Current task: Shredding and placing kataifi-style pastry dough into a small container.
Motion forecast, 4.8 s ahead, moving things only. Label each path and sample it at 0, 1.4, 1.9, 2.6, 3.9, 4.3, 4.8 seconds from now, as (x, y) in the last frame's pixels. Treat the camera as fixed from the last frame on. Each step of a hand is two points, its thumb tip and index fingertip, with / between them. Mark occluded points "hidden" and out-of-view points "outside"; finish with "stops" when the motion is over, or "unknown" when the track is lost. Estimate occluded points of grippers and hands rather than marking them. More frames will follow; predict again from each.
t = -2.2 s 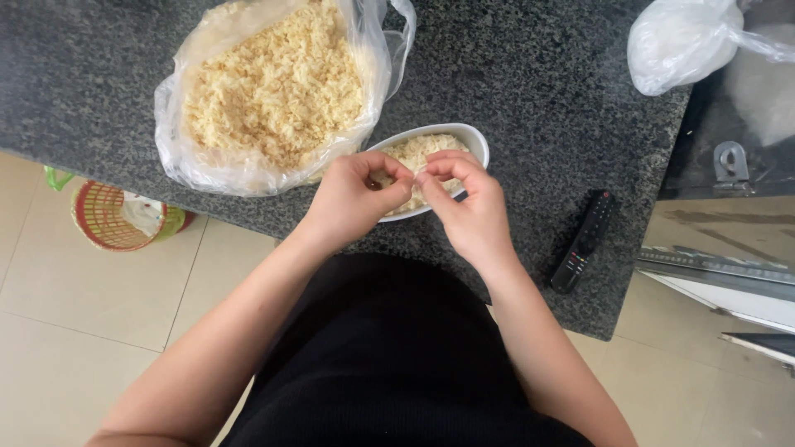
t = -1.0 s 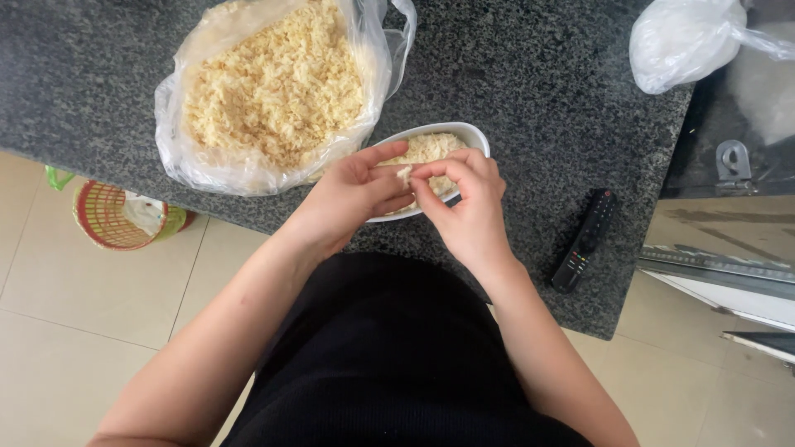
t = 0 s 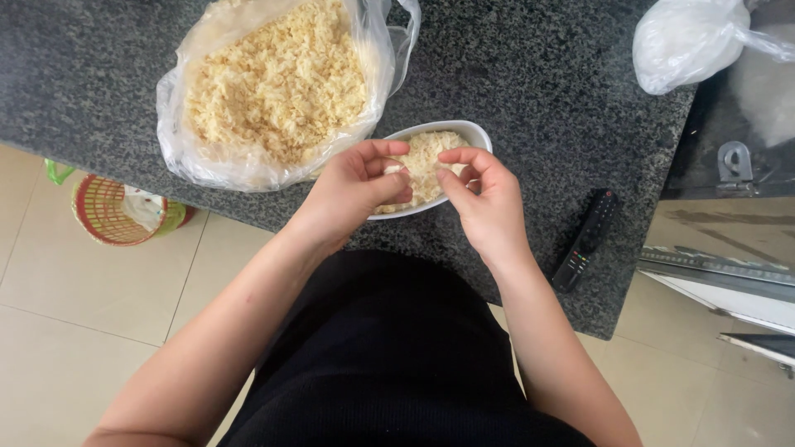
left hand: (404, 178)/(407, 154) (404, 174)/(402, 144) (411, 181)/(408, 148) (407, 172)/(400, 142) (409, 183)/(407, 184) stops
right hand: (440, 175)/(441, 164) (449, 170)/(450, 172) (427, 181)/(427, 180) (424, 178)/(425, 172) (421, 187)/(425, 184) (443, 171)/(438, 172) (428, 179)/(426, 173)

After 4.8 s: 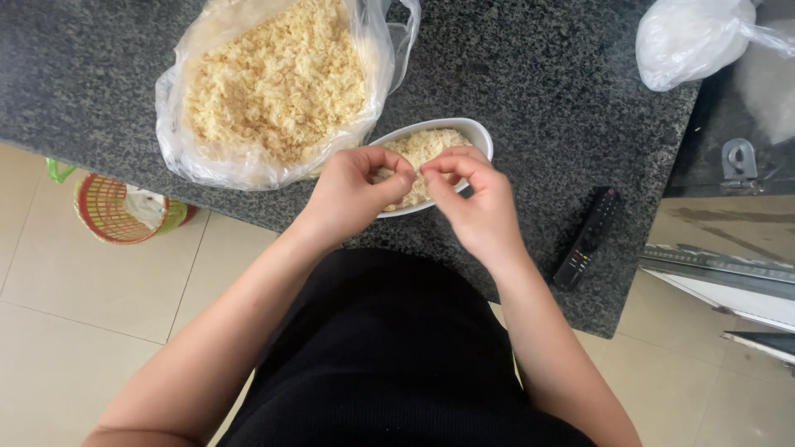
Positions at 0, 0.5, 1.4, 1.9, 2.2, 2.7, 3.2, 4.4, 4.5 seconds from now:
small clump of shredded pastry dough: (388, 175) (387, 174) (381, 171) (398, 166) (411, 177) (413, 180) (417, 173) (415, 177) (416, 182)
left hand: (408, 177)/(410, 179) (407, 176)/(407, 176) (406, 175)/(405, 176) (381, 159)/(403, 144) (406, 174)/(415, 152) (408, 176)/(410, 154) (408, 173)/(410, 149) (412, 178)/(412, 151) (411, 182)/(413, 152)
right hand: (429, 179)/(427, 173) (428, 182)/(430, 175) (452, 165)/(447, 163) (434, 170)/(432, 166) (420, 177)/(425, 166) (422, 180)/(430, 173) (423, 181)/(426, 176) stops

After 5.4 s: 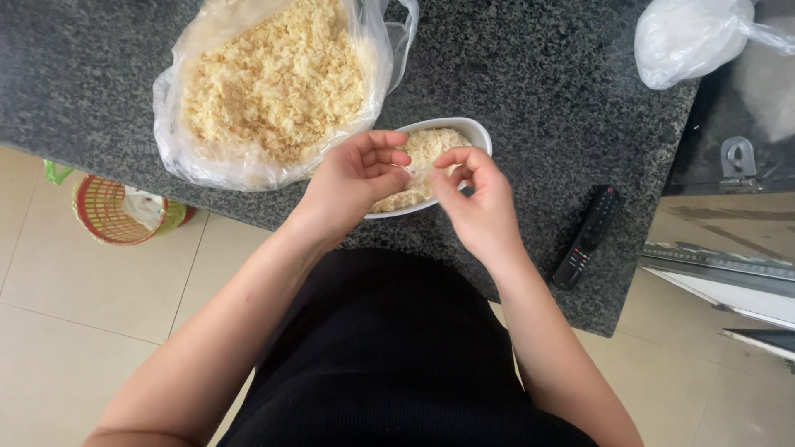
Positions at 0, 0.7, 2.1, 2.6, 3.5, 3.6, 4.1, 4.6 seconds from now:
larger clump of shredded pastry dough: hidden hidden (320, 85) (427, 180) (405, 176) (403, 184) stops
left hand: (405, 178)/(404, 142) (390, 186)/(407, 158) (308, 85)/(308, 82) (412, 179)/(413, 174) (413, 173)/(424, 165) (407, 163)/(420, 165) (433, 189)/(424, 189) (436, 193)/(424, 187)
right hand: (432, 177)/(438, 170) (435, 191)/(440, 180) (448, 196)/(450, 191) (459, 175)/(448, 162) (487, 167)/(481, 162) (484, 169)/(478, 164) (451, 186)/(447, 182) (443, 188)/(443, 189)

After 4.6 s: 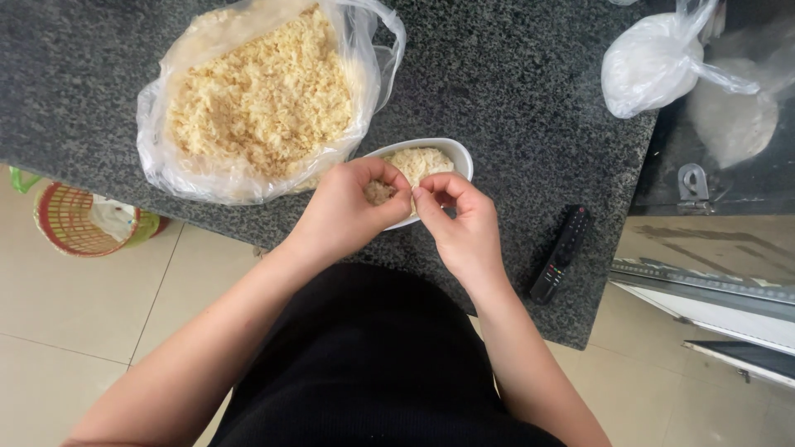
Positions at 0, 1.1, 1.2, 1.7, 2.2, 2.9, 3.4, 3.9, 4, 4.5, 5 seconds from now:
left hand: (409, 199)/(398, 193) (403, 200)/(393, 190) (402, 201)/(395, 192) (406, 200)/(396, 195) (399, 194)/(391, 193) (373, 162)/(391, 169) (390, 194)/(401, 163) (389, 182)/(396, 176) (401, 190)/(404, 191) (391, 182)/(395, 192) (398, 195)/(398, 199)
right hand: (417, 194)/(417, 195) (414, 201)/(415, 199) (413, 203)/(415, 200) (415, 200)/(416, 195) (428, 193)/(431, 193) (435, 182)/(439, 180) (404, 200)/(409, 191) (430, 185)/(424, 183) (423, 187)/(418, 185) (439, 179)/(429, 181) (428, 183)/(415, 185)

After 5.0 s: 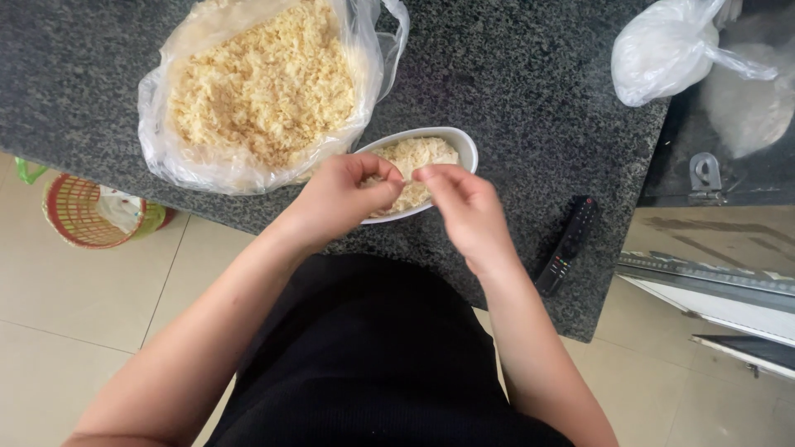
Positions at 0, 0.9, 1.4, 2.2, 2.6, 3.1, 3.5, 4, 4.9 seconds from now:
larger clump of shredded pastry dough: (371, 184) (378, 188) (389, 188) (372, 183) (372, 182) (368, 179) (367, 179) (374, 184) (386, 182)
left hand: (399, 186)/(398, 190) (377, 162)/(392, 153) (381, 188)/(391, 149) (403, 185)/(401, 187) (401, 184)/(393, 179) (394, 184)/(391, 182) (395, 184)/(392, 183) (402, 188)/(394, 187) (385, 169)/(389, 159)
right hand: (429, 174)/(416, 176) (419, 182)/(417, 177) (406, 191)/(408, 182) (420, 184)/(419, 184) (409, 187)/(416, 181) (439, 173)/(443, 173) (454, 162)/(455, 164) (413, 188)/(416, 184) (441, 174)/(435, 167)

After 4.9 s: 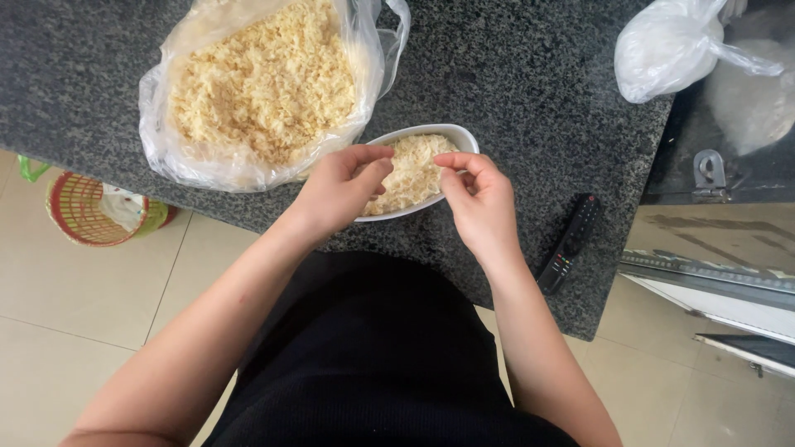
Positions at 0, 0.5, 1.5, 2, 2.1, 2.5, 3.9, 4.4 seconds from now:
larger clump of shredded pastry dough: (387, 180) (394, 179) (384, 178) (387, 190) (391, 192) (394, 196) (381, 201) (398, 195)
left hand: (387, 166)/(390, 156) (391, 181)/(397, 145) (401, 178)/(402, 157) (372, 148)/(395, 142) (388, 169)/(396, 144) (401, 177)/(399, 143) (399, 179)/(405, 184) (402, 186)/(400, 188)
right hand: (443, 172)/(437, 164) (400, 192)/(404, 178) (436, 172)/(438, 153) (405, 188)/(403, 171) (413, 183)/(415, 174) (433, 174)/(434, 174) (424, 178)/(434, 172) (409, 188)/(417, 180)

